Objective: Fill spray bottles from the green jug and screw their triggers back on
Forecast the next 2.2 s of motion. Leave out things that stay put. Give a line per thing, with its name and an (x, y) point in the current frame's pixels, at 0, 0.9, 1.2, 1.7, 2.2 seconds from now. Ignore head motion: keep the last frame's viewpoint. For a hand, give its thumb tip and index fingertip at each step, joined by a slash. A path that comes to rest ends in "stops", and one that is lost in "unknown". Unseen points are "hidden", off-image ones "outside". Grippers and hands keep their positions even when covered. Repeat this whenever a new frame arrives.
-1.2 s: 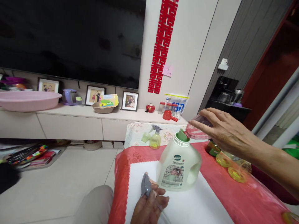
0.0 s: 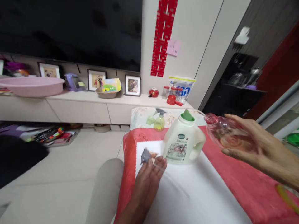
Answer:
grey spray trigger with dip tube: (146, 156) (155, 162) (160, 165) stops
clear pink spray bottle: (230, 135) (195, 198) (193, 200) (194, 202) (191, 208)
left hand: (153, 158)/(154, 157) (162, 165)/(165, 163) (165, 170)/(171, 167) (169, 172)/(174, 168) (172, 174)/(180, 175)
right hand: (224, 146)/(225, 117) (197, 213)/(199, 181) (193, 211)/(199, 183) (192, 212)/(203, 186) (191, 219)/(196, 188)

